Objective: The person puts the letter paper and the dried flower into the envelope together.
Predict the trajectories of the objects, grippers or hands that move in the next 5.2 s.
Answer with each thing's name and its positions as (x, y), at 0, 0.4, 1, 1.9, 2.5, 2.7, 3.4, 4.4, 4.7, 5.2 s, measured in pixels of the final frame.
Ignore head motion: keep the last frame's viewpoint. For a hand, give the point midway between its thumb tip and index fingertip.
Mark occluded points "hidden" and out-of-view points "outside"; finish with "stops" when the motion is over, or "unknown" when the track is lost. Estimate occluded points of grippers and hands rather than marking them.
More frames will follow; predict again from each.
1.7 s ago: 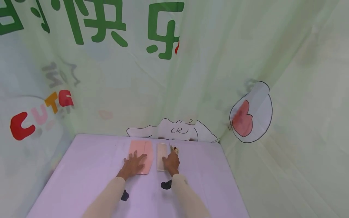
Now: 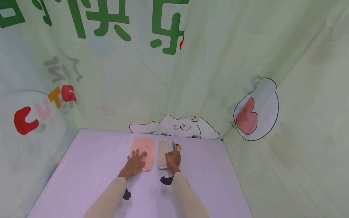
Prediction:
folded cream letter paper: (163, 154) (162, 148) (153, 154) (148, 154) (147, 153) (147, 153) hidden hidden hidden hidden
right hand: (176, 154) (174, 150) (166, 155) (160, 154) (158, 154) (157, 154) (155, 154) (155, 154) (160, 150) (180, 146)

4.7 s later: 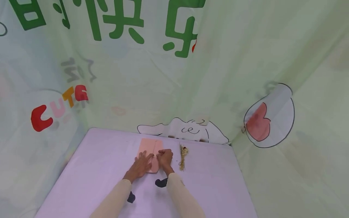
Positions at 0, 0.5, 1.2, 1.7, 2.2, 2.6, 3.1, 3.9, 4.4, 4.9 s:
small dried flower bunch: (183, 156) (183, 155) (184, 154) (184, 154) (183, 154) (178, 152) (165, 150) (155, 151) stops
right hand: (167, 153) (188, 149) (193, 157) (192, 158) (191, 158) (186, 156) (172, 154) (163, 153) stops

